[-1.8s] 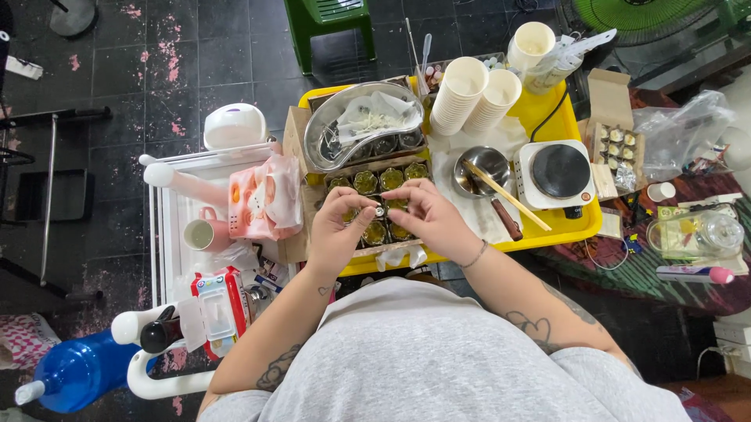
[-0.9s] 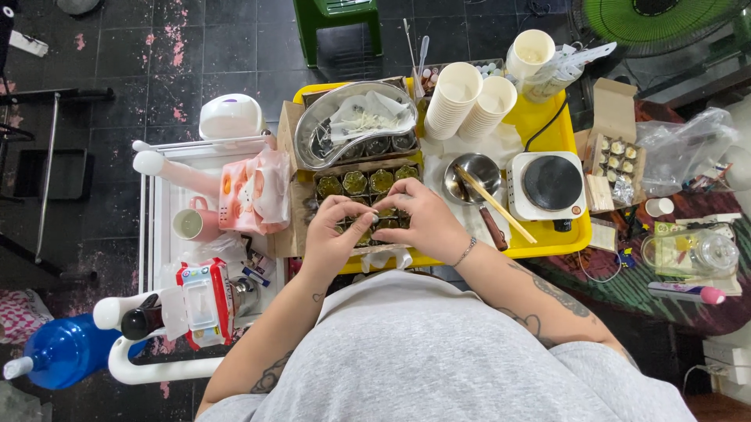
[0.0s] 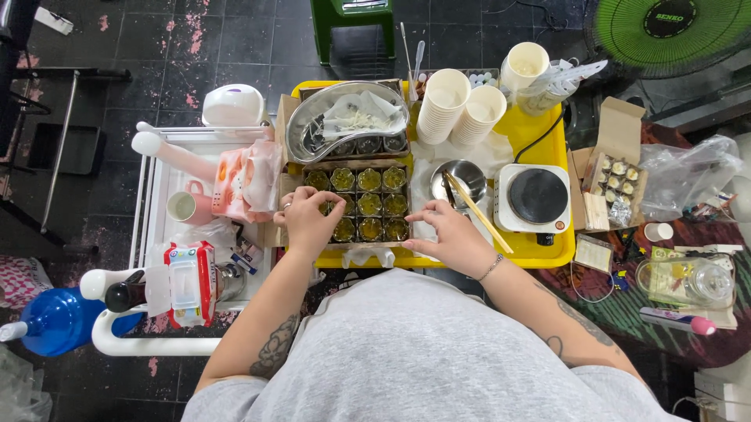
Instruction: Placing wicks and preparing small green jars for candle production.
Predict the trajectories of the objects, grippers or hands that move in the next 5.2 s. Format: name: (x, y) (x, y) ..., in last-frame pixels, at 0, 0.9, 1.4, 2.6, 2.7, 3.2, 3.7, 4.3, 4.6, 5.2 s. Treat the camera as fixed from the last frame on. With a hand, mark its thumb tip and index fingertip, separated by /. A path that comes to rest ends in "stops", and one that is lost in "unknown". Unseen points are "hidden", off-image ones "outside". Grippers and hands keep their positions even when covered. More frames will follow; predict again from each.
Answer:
white wick with metal tab: hidden hidden hidden hidden hidden hidden (351, 128) (377, 196) (378, 199) (375, 203)
left hand: (343, 206)/(338, 204) (341, 208)/(338, 206) (343, 209)/(341, 206) (316, 234)/(315, 228) (309, 238)/(307, 231) (305, 240)/(303, 232) (319, 204)/(320, 196) (370, 199)/(371, 197) (368, 201)/(374, 203) (370, 203)/(377, 208)
right hand: (406, 247)/(409, 221) (413, 252)/(414, 229) (411, 252)/(413, 229) (357, 126)/(356, 123) (360, 133)/(357, 131) (353, 139)/(355, 134) (354, 137)/(356, 131) (394, 191)/(391, 187) (397, 195)/(392, 189) (377, 213)/(370, 200)

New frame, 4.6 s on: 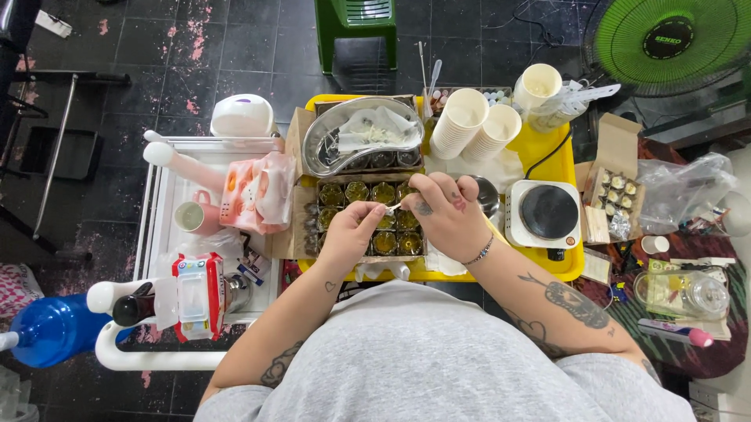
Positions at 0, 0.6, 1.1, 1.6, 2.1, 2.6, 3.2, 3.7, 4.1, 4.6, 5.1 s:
white wick with metal tab: (392, 209) (390, 213) (394, 215) (395, 214) (395, 214) (378, 198) (321, 221) (353, 210) (379, 224) (375, 245) (369, 247)
white wick with metal tab: hidden hidden hidden (410, 211) (411, 212) (412, 213) (364, 129) hidden hidden hidden hidden
left hand: (380, 209)/(384, 211) (384, 212)/(389, 216) (387, 214)/(393, 217) (385, 212)/(399, 214) (386, 212)/(402, 215) (359, 204)/(372, 204) (305, 228)/(316, 226) (334, 212)/(347, 213) (369, 226)/(379, 232) (372, 253)/(379, 257) (364, 256)/(370, 261)
right hand: (414, 205)/(409, 200) (395, 223)/(389, 210) (399, 221)/(393, 211) (399, 226)/(399, 220) (397, 230)/(398, 226) (410, 227)/(409, 231) (372, 138)/(367, 131) (369, 208)/(354, 186) (387, 226)/(381, 210) (372, 240)/(373, 232) (373, 245)/(371, 238)

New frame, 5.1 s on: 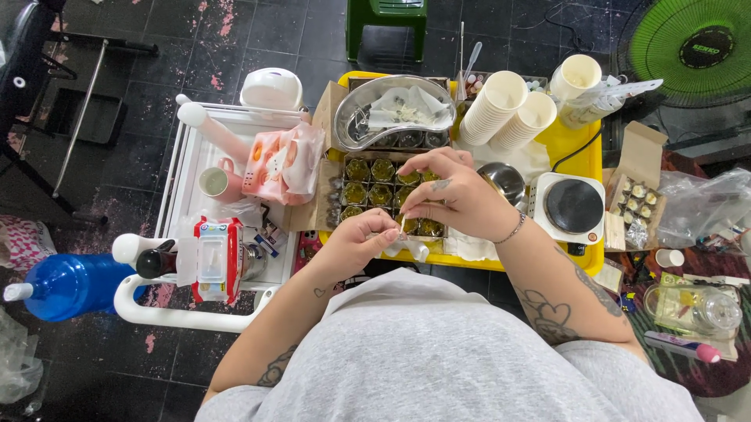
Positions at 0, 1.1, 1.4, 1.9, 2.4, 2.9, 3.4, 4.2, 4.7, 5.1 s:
white wick with metal tab: (402, 224) hidden hidden (364, 175) hidden hidden hidden hidden hidden hidden
left hand: (395, 234)/(399, 240) (329, 218)/(339, 210) (331, 217)/(339, 207) (335, 214)/(341, 204) (331, 214)/(338, 204) (338, 214)/(344, 205) (340, 213)/(346, 205) (394, 196)/(400, 197) (402, 207)/(406, 208) (407, 219)/(408, 210)
right hand: (410, 220)/(409, 213) (367, 171)/(373, 174) (369, 172)/(374, 176) (367, 176)/(371, 177) (396, 130)/(398, 127) (401, 126)/(404, 116) (401, 118)/(407, 115) (415, 217)/(417, 200) (415, 231)/(420, 207) (415, 229)/(424, 215)

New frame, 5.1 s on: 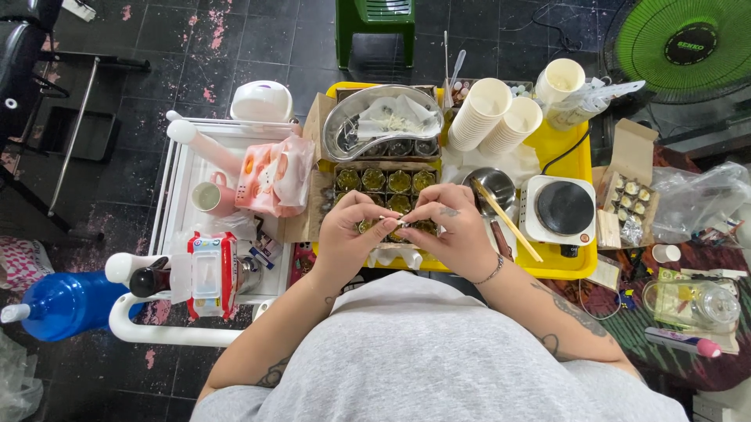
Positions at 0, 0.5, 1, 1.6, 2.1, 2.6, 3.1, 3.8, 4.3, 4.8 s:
white wick with metal tab: (400, 222) (395, 222) (346, 211) (338, 204) (339, 205) hidden hidden hidden hidden hidden
left hand: (394, 224)/(395, 216) (387, 221)/(384, 211) (343, 210)/(338, 207) (344, 202)/(340, 200) (346, 204)/(341, 202) (345, 200)/(340, 199) (342, 197)/(338, 202) (334, 194)/(330, 193) (314, 215)/(313, 212) (310, 215)/(308, 214)
right hand: (402, 234)/(409, 220) (401, 238)/(408, 224) (413, 238)/(412, 218) (420, 236)/(420, 219) (422, 237)/(421, 219) (421, 235)/(420, 219) (417, 235)/(416, 218) (417, 203)/(419, 188) (391, 113)/(392, 109) (388, 132)/(383, 126)

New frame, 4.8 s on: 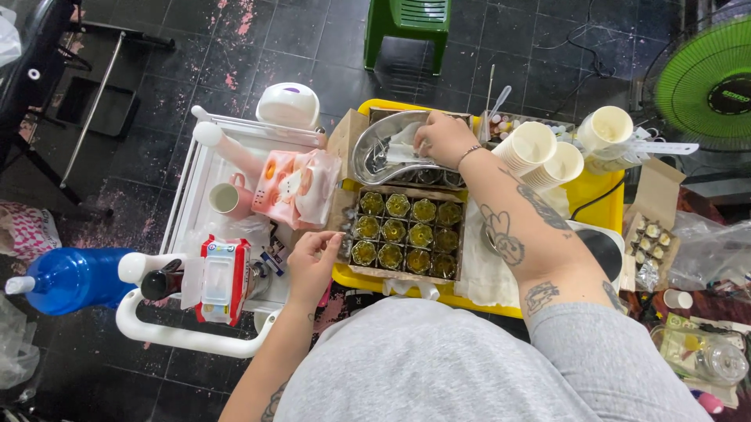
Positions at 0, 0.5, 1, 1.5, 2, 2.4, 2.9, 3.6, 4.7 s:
white wick with metal tab: hidden hidden hidden hidden hidden hidden (423, 175) (433, 261) (361, 248)
left hand: (338, 237)/(335, 235) (341, 238)/(339, 234) (344, 238)/(342, 233) (349, 238)/(348, 232) (352, 239)/(349, 234) (353, 241)/(352, 236) (381, 221)/(386, 217) (424, 246)/(426, 245) (369, 247)/(358, 249)
right hand: (423, 154)/(418, 147) (414, 160)/(418, 152) (419, 158)/(422, 151) (419, 158)/(423, 148) (421, 158)/(425, 153) (421, 156)/(424, 153) (427, 181)/(434, 175) (447, 277)/(448, 270) (459, 267)/(454, 260)

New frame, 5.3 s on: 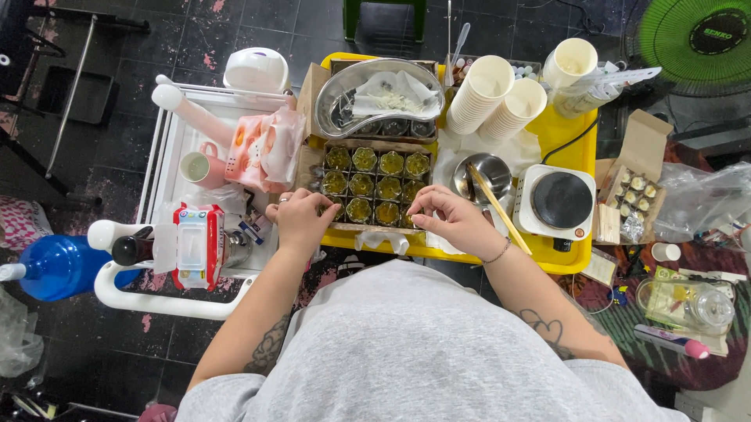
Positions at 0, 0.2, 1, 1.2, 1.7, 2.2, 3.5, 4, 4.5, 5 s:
crumpled white tissue: (381, 239) (381, 239) (381, 239) (381, 239) (381, 239) (384, 240) (433, 237) (495, 220) (504, 224) (519, 201)
left hand: (338, 208)/(327, 209) (340, 209)/(329, 209) (339, 207)/(332, 207) (339, 210)/(333, 209) (337, 207)/(330, 204) (327, 190)/(327, 190) (425, 246)/(429, 233) (489, 239)/(481, 234) (508, 231)/(516, 222) (464, 182)/(497, 203)
right hand: (416, 222)/(412, 217) (417, 223)/(413, 218) (414, 226)/(409, 222) (413, 227)/(409, 223) (413, 226)/(409, 223) (399, 250)/(414, 251) (460, 230)/(451, 232) (533, 209)/(541, 206) (515, 223)/(514, 218) (545, 211)/(546, 207)

